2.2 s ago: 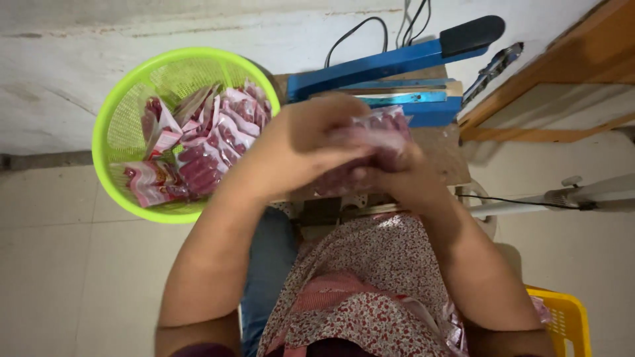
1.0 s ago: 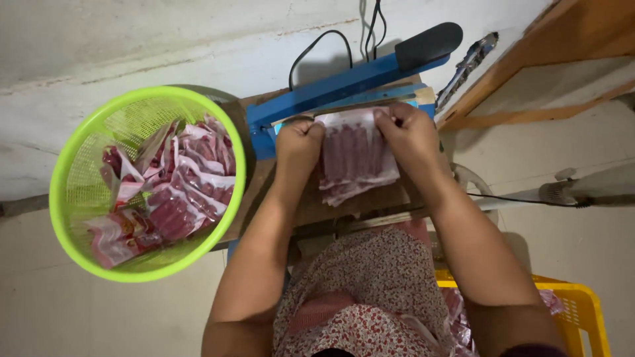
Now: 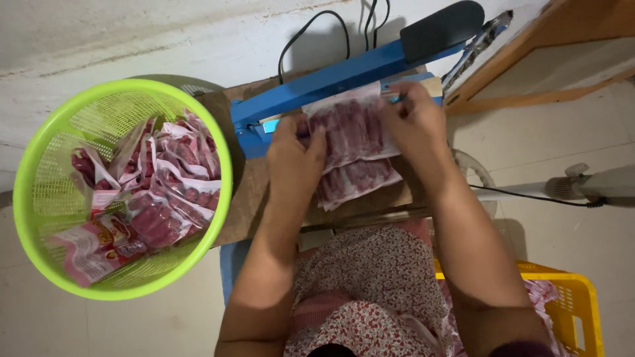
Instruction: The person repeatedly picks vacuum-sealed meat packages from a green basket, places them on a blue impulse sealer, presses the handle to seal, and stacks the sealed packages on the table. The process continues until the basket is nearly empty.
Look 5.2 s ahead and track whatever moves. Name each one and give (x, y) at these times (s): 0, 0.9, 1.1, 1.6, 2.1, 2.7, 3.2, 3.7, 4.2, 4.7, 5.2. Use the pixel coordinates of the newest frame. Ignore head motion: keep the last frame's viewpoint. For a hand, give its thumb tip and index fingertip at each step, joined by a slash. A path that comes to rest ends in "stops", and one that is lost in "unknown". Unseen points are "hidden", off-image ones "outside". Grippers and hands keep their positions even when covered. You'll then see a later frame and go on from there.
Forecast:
blue impulse sealer lever with black grip: (362, 67) (344, 96) (344, 97) (344, 91) (360, 72) stops
plastic pack of red sausages: (347, 127) (368, 131) (368, 130) (363, 131) (358, 131) (414, 144) (434, 169) stops
plastic pack of red sausages: (94, 176) (94, 176) (94, 176) (94, 176) (94, 176) (94, 176) (94, 176) (97, 176) (116, 186) (367, 174) (365, 192)
left hand: (319, 129)/(306, 123) (417, 57)/(408, 52) (420, 50)/(404, 55) (427, 44)/(402, 60) (351, 78)/(330, 97) (277, 189)/(271, 172) (99, 212)/(88, 200) (110, 197)/(85, 173) (79, 199)/(91, 207) (329, 193)/(306, 157) (353, 207)/(350, 197)
right hand: (375, 102)/(388, 92) (376, 145)/(390, 124) (392, 138)/(397, 129) (380, 127)/(384, 118) (372, 120)/(379, 133) (438, 131)/(460, 112) (453, 159)/(458, 153) (474, 161)/(488, 146) (294, 248)/(296, 175) (353, 203)/(363, 154) (347, 217)/(366, 187)

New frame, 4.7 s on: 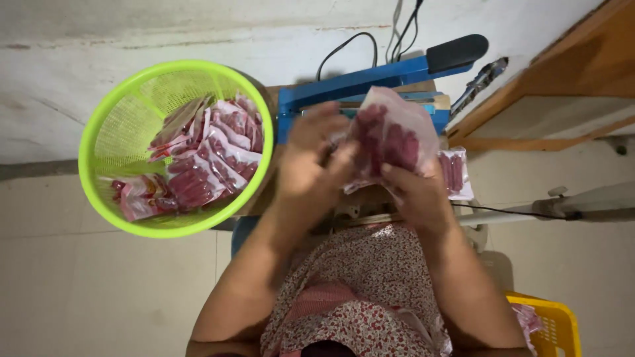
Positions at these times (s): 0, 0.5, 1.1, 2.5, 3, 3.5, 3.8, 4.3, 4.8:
blue impulse sealer lever with black grip: (387, 75) (387, 75) (387, 75) (387, 75) (387, 75) (392, 70) (367, 96) (367, 96) (378, 89)
plastic pack of red sausages: (390, 139) (387, 154) (381, 172) (369, 128) stops
left hand: (359, 150)/(344, 122) (379, 157)/(377, 149) (361, 159)/(359, 149) (345, 120)/(330, 113) (338, 126)/(332, 127) (314, 170)/(311, 165) (318, 172)/(316, 168) (321, 173)/(320, 169) (320, 175)/(320, 174)
right hand: (375, 166)/(387, 126) (365, 182)/(384, 160) (406, 156)/(391, 153) (393, 98)/(397, 107) (466, 80)/(469, 75) (425, 26)/(435, 21) (421, 61)/(423, 50) (421, 62)/(421, 51) (436, 50)/(437, 45)

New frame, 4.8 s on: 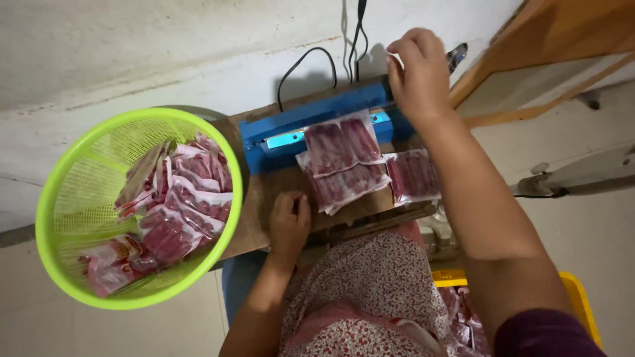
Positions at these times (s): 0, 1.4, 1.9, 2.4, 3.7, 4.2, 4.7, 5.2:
blue impulse sealer lever with black grip: (342, 103) (351, 86) (351, 86) (351, 86) (351, 86) (351, 86) (351, 86) (350, 93)
plastic pack of red sausages: (342, 143) (435, 161) (421, 176) (428, 175) stops
plastic pack of red sausages: (170, 235) (177, 232) (176, 231) (170, 203) (360, 183) (344, 141) stops
left hand: (302, 197)/(302, 196) (169, 222)/(165, 214) (167, 230)/(159, 213) (146, 209)/(139, 217) (329, 169)/(320, 168) (315, 130)/(304, 128) (309, 149)/(302, 149) (309, 203)/(307, 201)
right hand: (393, 54)/(393, 50) (457, 156)/(478, 139) (431, 173)/(443, 149) (324, 218)/(326, 178) (393, 146)/(389, 153) (365, 102)/(365, 104) (408, 94)/(407, 92) (377, 48)/(383, 36)

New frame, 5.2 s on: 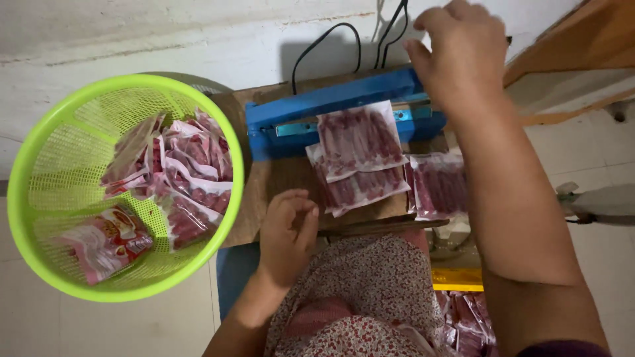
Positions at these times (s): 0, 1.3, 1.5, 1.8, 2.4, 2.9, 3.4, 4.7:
plastic pack of red sausages: (360, 141) (360, 141) (360, 141) (360, 132) (351, 135) (285, 175) hidden (274, 186)
plastic pack of red sausages: (132, 156) (134, 153) (135, 152) (139, 149) (98, 153) (142, 139) (352, 161) (353, 136)
left hand: (312, 209)/(311, 207) (116, 192)/(114, 172) (141, 188)/(133, 160) (152, 174)/(145, 160) (35, 140)/(42, 151) (79, 138)/(94, 156) (336, 154)/(331, 129) (339, 134)/(313, 118)
right hand: (411, 38)/(422, 24) (441, 51)/(452, 24) (425, 112)/(430, 90) (404, 122)/(406, 124) (370, 125)/(389, 117) (298, 168)/(298, 161) (342, 188)/(347, 167) (379, 99)/(380, 97)

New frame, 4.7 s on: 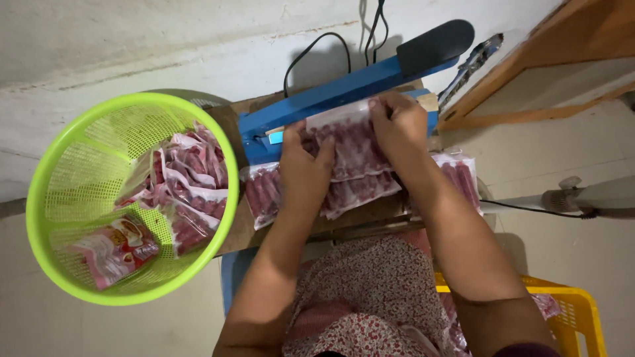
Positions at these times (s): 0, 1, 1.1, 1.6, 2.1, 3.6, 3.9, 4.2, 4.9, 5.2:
blue impulse sealer lever with black grip: (360, 81) (357, 97) (344, 105) (342, 105) (359, 88) stops
plastic pack of red sausages: (347, 141) (441, 189) stops
plastic pack of red sausages: (149, 178) (149, 178) (149, 178) (149, 178) (149, 178) (145, 179) (149, 180) (134, 189) (360, 195) (362, 201)
left hand: (332, 139)/(306, 125) (316, 189)/(311, 186) (313, 187)/(310, 184) (310, 193)/(308, 193) (317, 188)/(310, 184) (158, 215)/(146, 195) (151, 197)/(147, 193) (118, 186)/(112, 189) (334, 199)/(316, 152) (347, 191)/(340, 178)
right hand: (371, 104)/(372, 101) (401, 48)/(404, 34) (402, 58)/(401, 52) (400, 59)/(399, 51) (427, 85)/(432, 77) (301, 228)/(296, 217) (290, 239)/(285, 227) (264, 255)/(256, 212) (348, 215)/(355, 193) (392, 190)/(381, 165)

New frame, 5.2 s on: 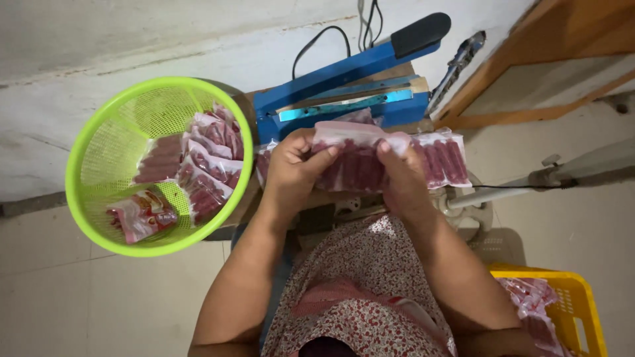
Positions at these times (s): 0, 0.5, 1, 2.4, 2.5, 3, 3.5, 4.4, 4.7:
blue impulse sealer lever with black grip: (355, 66) (355, 66) (355, 66) (353, 79) (348, 88) (341, 93) (345, 87) (351, 75) (351, 75)
plastic pack of red sausages: (355, 157) (348, 167) (346, 130) (349, 121) (349, 121) (349, 121) (349, 121) (342, 123) (298, 138)
left hand: (343, 149)/(337, 139) (323, 148)/(320, 151) (315, 110)/(317, 117) (308, 159)/(307, 165) (309, 159)/(307, 164) (312, 159)/(311, 162) (296, 192)/(293, 196) (266, 211)/(260, 218) (184, 195)/(182, 200)
right hand: (381, 148)/(372, 131) (374, 145)/(372, 151) (364, 99)/(373, 110) (392, 34)/(394, 19) (390, 47)/(388, 29) (396, 50)/(387, 38) (398, 31)/(397, 24) (362, 115)/(379, 90) (312, 143)/(324, 103)

